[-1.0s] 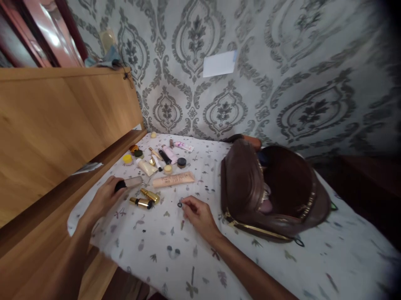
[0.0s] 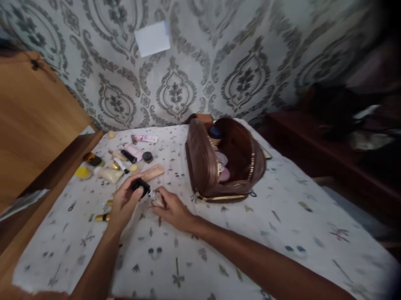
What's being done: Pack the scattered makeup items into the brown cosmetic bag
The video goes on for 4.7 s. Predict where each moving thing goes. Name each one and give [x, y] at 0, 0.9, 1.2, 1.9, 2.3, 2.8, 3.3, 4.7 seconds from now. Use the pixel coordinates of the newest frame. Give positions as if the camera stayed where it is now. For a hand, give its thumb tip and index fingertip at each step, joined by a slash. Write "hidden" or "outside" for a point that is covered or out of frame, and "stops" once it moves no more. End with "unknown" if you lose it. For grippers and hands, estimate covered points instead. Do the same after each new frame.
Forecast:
foundation bottle with black cap: [147, 192] [147, 200] [148, 201] [150, 198] [159, 193] [162, 189] [160, 192] [181, 218]
left hand: [141, 187]/[142, 177] [152, 202]/[153, 186] [153, 205]/[150, 186] [150, 200]/[148, 185] [155, 201]/[150, 183] [162, 206]/[160, 199] [157, 203]/[154, 202] [174, 221]/[175, 207]
right hand: [148, 211]/[154, 202] [149, 212]/[151, 204] [150, 214]/[148, 192] [152, 213]/[151, 192] [155, 204]/[152, 190] [157, 197]/[156, 186] [148, 201]/[156, 189] [181, 225]/[170, 211]

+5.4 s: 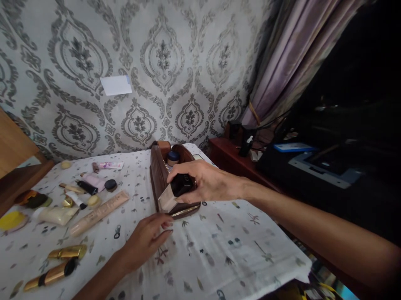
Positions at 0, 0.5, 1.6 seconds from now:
foundation bottle with black cap: [175, 192] [193, 167] [191, 188]
left hand: [169, 229]/[172, 226] [174, 231]/[176, 235] [173, 230]/[176, 232]
right hand: [178, 198]/[170, 188] [189, 170]/[184, 159] [190, 177]/[183, 176]

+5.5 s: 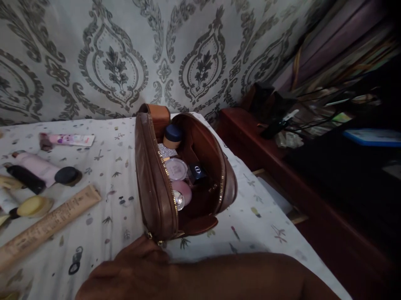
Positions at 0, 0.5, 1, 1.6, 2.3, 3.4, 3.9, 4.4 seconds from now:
red bottle with gold cap: hidden hidden outside outside outside outside outside [4, 205]

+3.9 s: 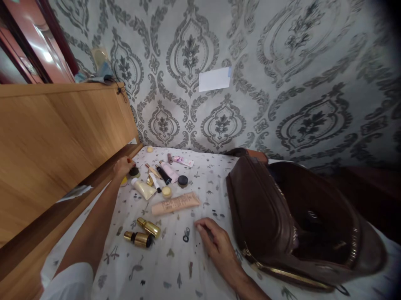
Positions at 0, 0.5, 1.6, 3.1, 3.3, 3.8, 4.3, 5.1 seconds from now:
red bottle with gold cap: [147, 172] [173, 184] [199, 220] [202, 216] [202, 216] [201, 217] [202, 217] [202, 220]
right hand: [198, 224]/[194, 229] [196, 227]/[196, 213] [194, 233]/[201, 212] [196, 229]/[204, 211] [196, 229]/[204, 211] [196, 229]/[204, 212] [197, 228]/[206, 210] [193, 231]/[204, 209]

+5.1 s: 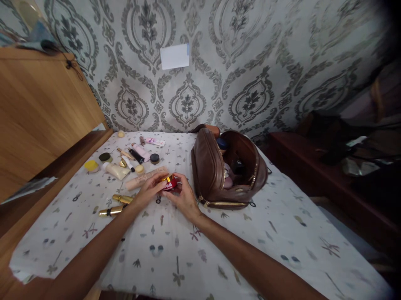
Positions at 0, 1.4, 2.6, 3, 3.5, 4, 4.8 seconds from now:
red bottle with gold cap: [170, 182] [167, 183] [224, 172] [256, 125] [232, 136] [226, 148] [226, 150]
left hand: [167, 181]/[169, 175] [172, 193]/[172, 176] [206, 217]/[210, 205] [232, 265]/[242, 258] [230, 262]/[238, 257] [232, 261]/[236, 259] unknown
right hand: [162, 191]/[172, 175] [169, 185]/[172, 174] [223, 174]/[216, 162] [255, 125]/[255, 125] [227, 146]/[226, 140] [228, 156]/[224, 149] [228, 156]/[221, 151]

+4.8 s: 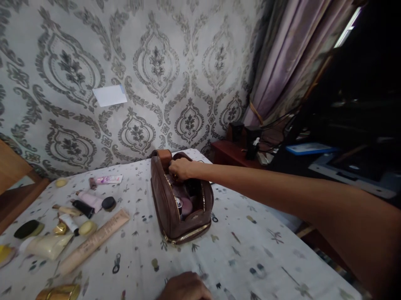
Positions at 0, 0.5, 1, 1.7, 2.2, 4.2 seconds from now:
right hand: [180, 179]/[174, 175] [173, 160]/[171, 160] [166, 159]/[177, 164] [122, 251]/[125, 257] [111, 235]/[121, 238] [116, 232]/[121, 242]

